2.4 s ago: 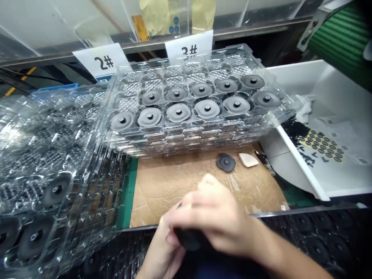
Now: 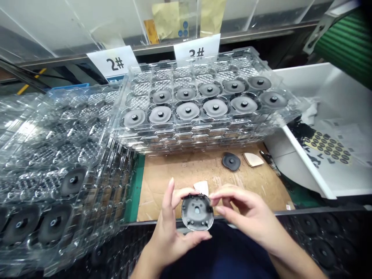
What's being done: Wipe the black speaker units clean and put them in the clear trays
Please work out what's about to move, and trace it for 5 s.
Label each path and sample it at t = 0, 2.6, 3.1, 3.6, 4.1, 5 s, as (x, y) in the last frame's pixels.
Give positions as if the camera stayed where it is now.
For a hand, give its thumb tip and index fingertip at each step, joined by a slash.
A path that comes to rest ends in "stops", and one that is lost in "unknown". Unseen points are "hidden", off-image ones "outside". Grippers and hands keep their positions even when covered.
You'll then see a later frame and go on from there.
black speaker unit: hidden hidden (325, 132) (223, 199) (172, 197) (178, 198)
cream triangular sponge: (201, 188) (201, 188) (201, 188) (201, 188) (201, 189) (173, 189)
right hand: (217, 208)/(209, 200) (276, 120)/(277, 114) (306, 131)/(301, 124) (209, 208)/(209, 172) (197, 193)/(196, 176) (177, 191)/(165, 189)

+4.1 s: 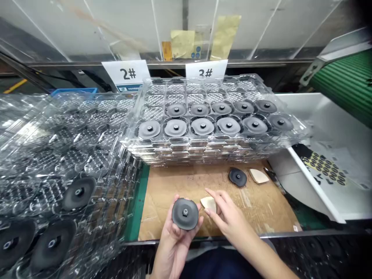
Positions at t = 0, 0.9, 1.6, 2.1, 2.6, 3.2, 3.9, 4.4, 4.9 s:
black speaker unit: (185, 213) (194, 215) (213, 213) (213, 228) (205, 238) (191, 207) (194, 219) (198, 211) (195, 220)
cream triangular sponge: (208, 204) (187, 205) (219, 232) hidden hidden (207, 198) (197, 239) (203, 227) (209, 216)
left hand: (174, 221)/(178, 198) (194, 211)/(192, 191) (210, 221)/(210, 195) (209, 227)/(212, 206) (193, 231)/(200, 203) (183, 211)/(183, 193) (198, 223)/(194, 200) (204, 235)/(197, 201) (191, 227)/(184, 197)
right hand: (208, 209)/(206, 190) (199, 210)/(186, 207) (230, 233)/(216, 229) (216, 219)/(200, 227) (208, 211)/(193, 213) (210, 202)/(206, 193) (201, 227)/(187, 222) (208, 235)/(193, 225) (220, 232)/(207, 224)

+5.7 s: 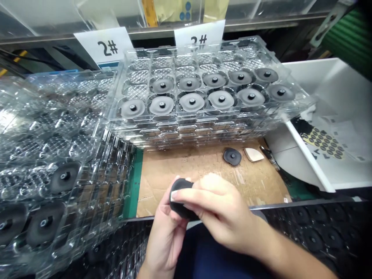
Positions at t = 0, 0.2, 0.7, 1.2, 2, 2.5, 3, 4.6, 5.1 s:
black speaker unit: (184, 198) (183, 200) (180, 194) (185, 210) (181, 224) (192, 224) hidden hidden hidden
cream triangular sponge: (202, 193) (202, 193) (204, 194) (171, 192) (201, 196) hidden hidden hidden hidden
left hand: (177, 202)/(174, 178) (181, 202)/(178, 180) (170, 200)/(174, 178) (181, 205)/(183, 184) (176, 232)/(180, 196) (180, 223)/(194, 195) unknown
right hand: (198, 200)/(182, 197) (193, 201)/(176, 200) (206, 188)/(200, 186) (186, 207)/(171, 201) (207, 190)/(199, 186) (205, 215)/(187, 220) (204, 235)/(183, 223) unknown

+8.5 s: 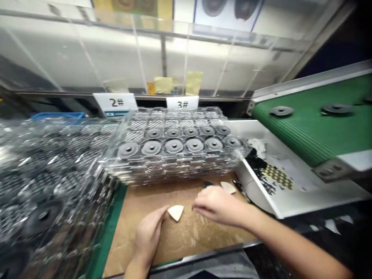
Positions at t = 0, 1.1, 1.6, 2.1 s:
black speaker unit: (281, 112) (255, 142) hidden hidden
left hand: (164, 218)/(168, 210) (157, 212)/(150, 200) (154, 214)/(147, 201) (162, 262)/(156, 234)
right hand: (195, 209)/(196, 214) (242, 143)/(245, 127) unknown

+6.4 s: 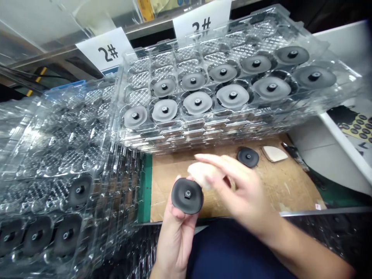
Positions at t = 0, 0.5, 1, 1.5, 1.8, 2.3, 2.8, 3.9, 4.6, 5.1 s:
black speaker unit: (187, 195) (181, 205) (198, 205) (187, 192) (183, 186) (181, 186) (185, 195) (185, 196) (191, 207) (209, 215)
cream triangular sponge: (201, 174) (185, 230) (216, 206) (203, 235) (214, 185) (212, 171) (181, 197) (195, 204) (203, 230) hidden
left hand: (176, 203)/(176, 182) (183, 205)/(177, 184) (192, 215)/(187, 183) unknown
right hand: (205, 183)/(193, 172) (188, 216)/(174, 214) (226, 216)/(209, 208) (217, 222)/(200, 220) (218, 181)/(210, 178) (214, 173)/(210, 168) (190, 206)/(178, 208) (212, 212)/(198, 216) (193, 218)/(182, 225) (229, 208)/(211, 202)

